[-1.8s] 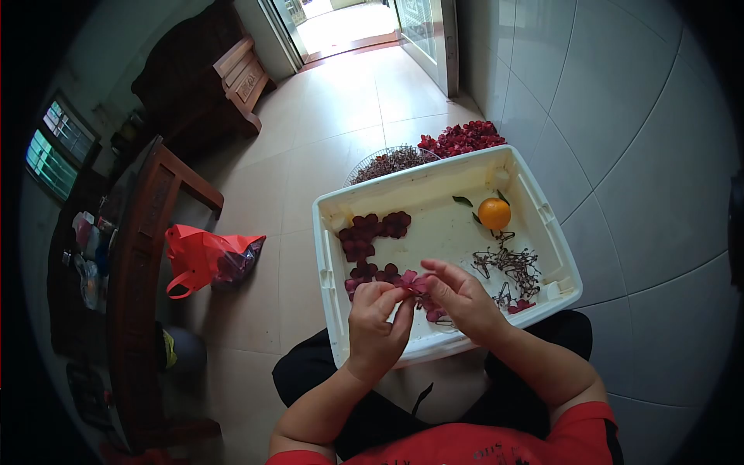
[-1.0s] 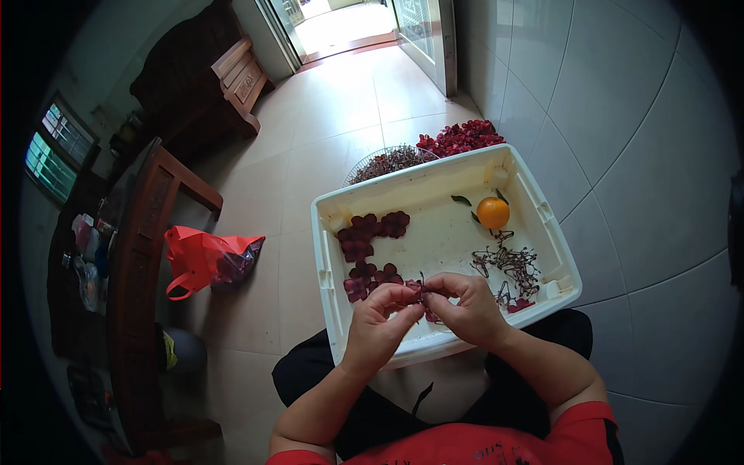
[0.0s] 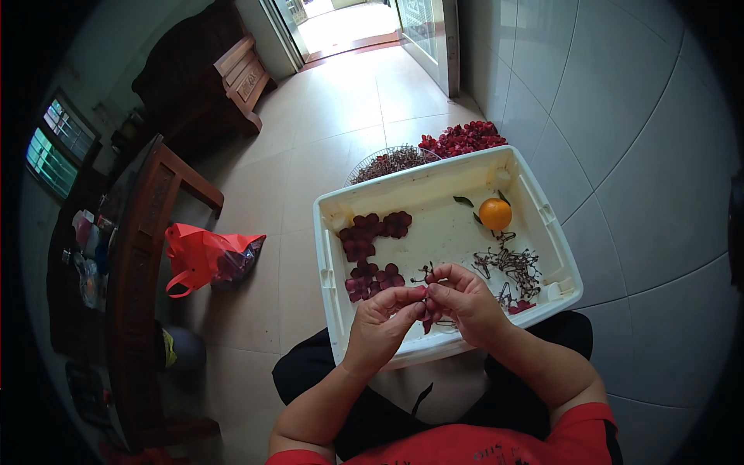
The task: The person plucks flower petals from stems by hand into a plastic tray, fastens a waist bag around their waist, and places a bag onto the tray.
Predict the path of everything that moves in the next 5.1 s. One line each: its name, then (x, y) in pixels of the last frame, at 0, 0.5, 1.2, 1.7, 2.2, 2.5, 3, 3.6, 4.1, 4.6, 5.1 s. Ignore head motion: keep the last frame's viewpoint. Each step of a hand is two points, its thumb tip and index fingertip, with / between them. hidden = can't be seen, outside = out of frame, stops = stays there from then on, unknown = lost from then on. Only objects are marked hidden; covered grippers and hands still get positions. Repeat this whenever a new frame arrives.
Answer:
brown sprig with dark red flowers: (428, 299) (431, 304) (423, 311) (434, 292) (462, 260) (456, 270) (455, 304) (465, 312) (446, 298) stops
small stack of dark red petals: (432, 309) (432, 309) (432, 309) (432, 309) (432, 309) (405, 290) (425, 301) (415, 304) (399, 302) (419, 317) (423, 320)
left hand: (420, 306)/(424, 295) (422, 308)/(426, 301) (422, 303)/(426, 296) (421, 293)/(428, 284) (415, 295)/(424, 281) (397, 298)/(402, 285) (418, 305)/(423, 295) (427, 306)/(429, 308) (406, 293)/(410, 289) (427, 301)/(427, 297) (432, 305)/(432, 303)
right hand: (433, 288)/(429, 282) (433, 292)/(434, 273) (416, 308)/(403, 292) (431, 291)/(426, 290) (439, 261)/(435, 262) (440, 275)/(436, 276) (446, 314)/(442, 315) (454, 321)/(449, 320) (452, 306)/(448, 307) stops

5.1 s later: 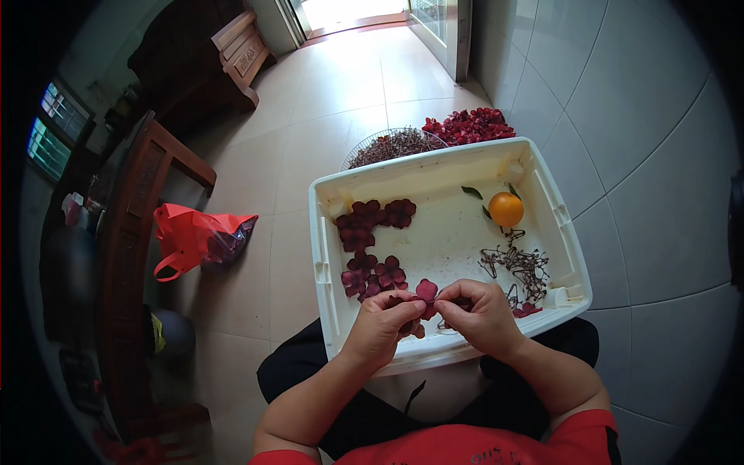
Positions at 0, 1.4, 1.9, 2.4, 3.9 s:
brown sprig with dark red flowers: (436, 301) (444, 293) (443, 283) (439, 287) (433, 295)
left hand: (419, 303)/(419, 301) (439, 313)/(442, 296) (434, 321)/(440, 302) (425, 306)/(428, 292) (422, 290)/(428, 282)
right hand: (441, 309)/(439, 310) (451, 308)/(444, 290) (459, 279)/(441, 268) (450, 274)/(433, 270) (431, 303)/(426, 282)

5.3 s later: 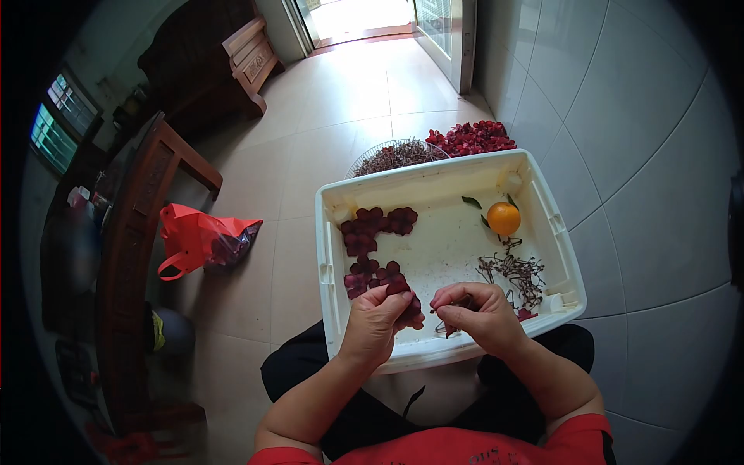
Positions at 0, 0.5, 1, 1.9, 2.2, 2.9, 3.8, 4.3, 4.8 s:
brown sprig with dark red flowers: (453, 309) (448, 313) (443, 303) (442, 304) (441, 305) (430, 296) (431, 294) (443, 309) (452, 302)
left hand: (408, 293)/(416, 295) (418, 295)/(420, 297) (408, 302)/(409, 298) (420, 306)/(423, 306) (419, 307)/(423, 307) (422, 309)/(424, 304) (424, 309)/(426, 308) (422, 307)/(427, 306) (415, 294)/(424, 290)

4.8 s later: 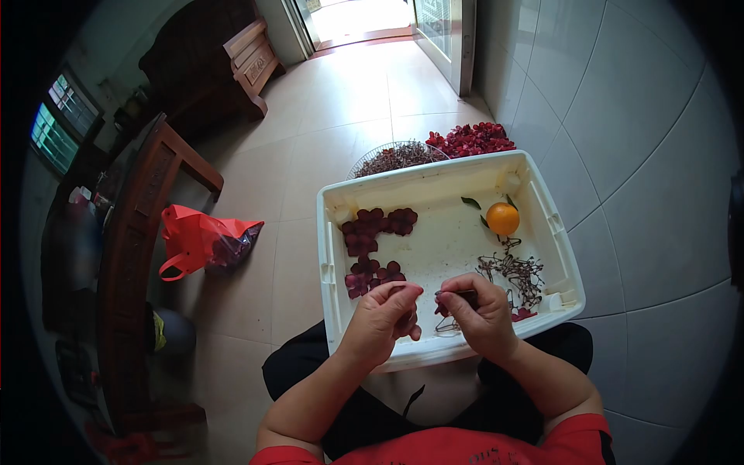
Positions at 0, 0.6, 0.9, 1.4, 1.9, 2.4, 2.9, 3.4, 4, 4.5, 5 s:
brown sprig with dark red flowers: (451, 303) (451, 316) (444, 317) (444, 306) (440, 305) (436, 302) (438, 298) (444, 301) (460, 301) (471, 302) (474, 298)
left hand: (414, 295)/(423, 291) (413, 297)/(412, 291) (422, 308)/(416, 300) (417, 303)/(418, 294) (419, 304)/(421, 300) (421, 308)/(423, 305) (425, 315)/(429, 306) (428, 318)/(436, 308) (445, 320)/(454, 308) (451, 320)/(463, 305) (449, 311)/(455, 296)
right hand: (442, 307)/(440, 300) (436, 320)/(435, 319) (430, 321)/(430, 321) (444, 302)/(442, 304) (439, 309)/(437, 310) (441, 311)/(442, 310) (442, 311)/(442, 310) (448, 306)/(451, 310) (463, 305)/(468, 305) (468, 309)/(470, 300) (471, 294)/(467, 291)

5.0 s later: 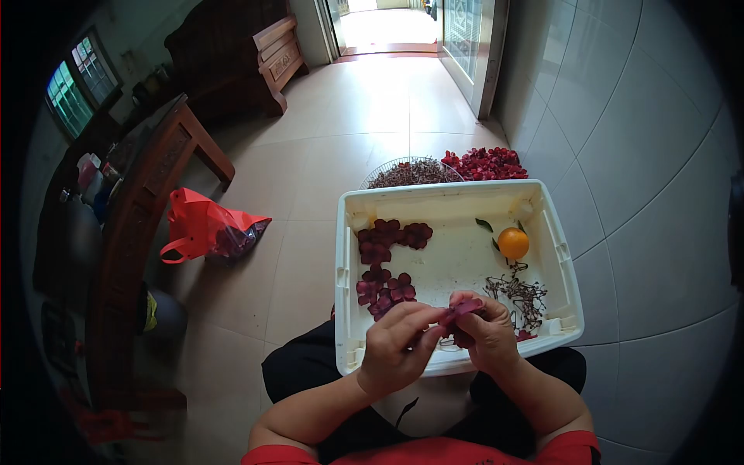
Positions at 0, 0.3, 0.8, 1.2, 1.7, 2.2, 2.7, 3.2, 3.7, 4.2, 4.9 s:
brown sprig with dark red flowers: (460, 316) (452, 318) (439, 320) (429, 323) (428, 325) (453, 320) (439, 329) (433, 338) (427, 332) (425, 327) (421, 324)
small stack of dark red petals: hidden hidden (410, 332) (405, 338) (408, 340) (403, 318) (394, 303) (391, 302) (392, 312) stops
left hand: (435, 325)/(442, 311) (429, 321)/(439, 313) (417, 309)/(425, 314) (417, 318)/(428, 322) (424, 323)/(433, 325) (410, 302)/(422, 298) (396, 304)/(408, 297) (397, 310)/(402, 292) (401, 319)/(405, 305) (402, 317)/(407, 314) (404, 316)/(410, 314)
right hand: (458, 312)/(455, 309) (450, 320)/(450, 313) (436, 328)/(440, 318) (437, 329)/(434, 323) (433, 325)/(430, 322) (454, 319)/(450, 314) (438, 325)/(433, 323) (429, 338)/(424, 336) (424, 330)/(422, 329) (423, 328)/(421, 328) (427, 324)/(426, 322)

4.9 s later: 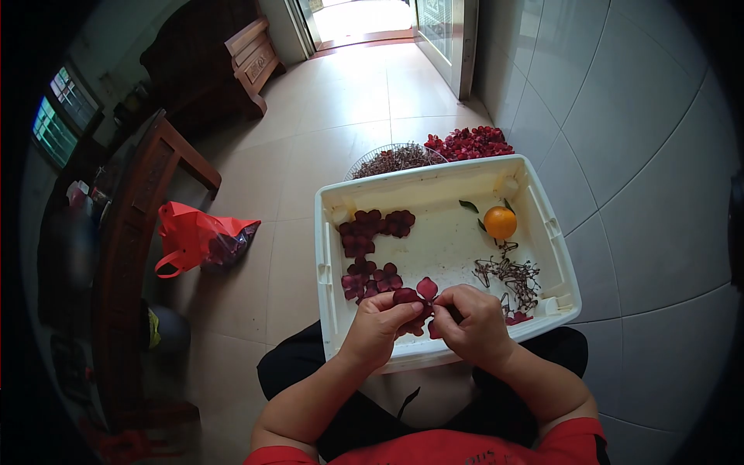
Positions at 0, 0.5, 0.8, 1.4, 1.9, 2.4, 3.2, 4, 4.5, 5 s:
brown sprig with dark red flowers: (437, 312) (435, 304) (437, 304) (446, 316) (446, 322) (453, 324) (446, 307) (448, 328) (447, 329) (441, 322)
small stack of dark red petals: (407, 306) (408, 302) (411, 310) hidden hidden hidden (385, 307) (404, 317) (406, 322) (407, 328)
left hand: (419, 306)/(424, 303) (422, 309)/(428, 306) (422, 317)/(428, 309) (428, 330)/(436, 319) (438, 333)/(441, 321) (440, 327)/(443, 317) (402, 298)/(404, 286) (423, 323)/(428, 319) (426, 326)/(432, 324) (426, 330)/(427, 323)
right hand: (443, 311)/(442, 309) (443, 310)/(445, 308) (443, 307)/(446, 307) (448, 318)/(450, 319) (451, 318)/(455, 317) (445, 327)/(451, 323) (448, 308)/(451, 308) (446, 332)/(446, 332) (447, 332)/(450, 334) (444, 324)/(444, 323)

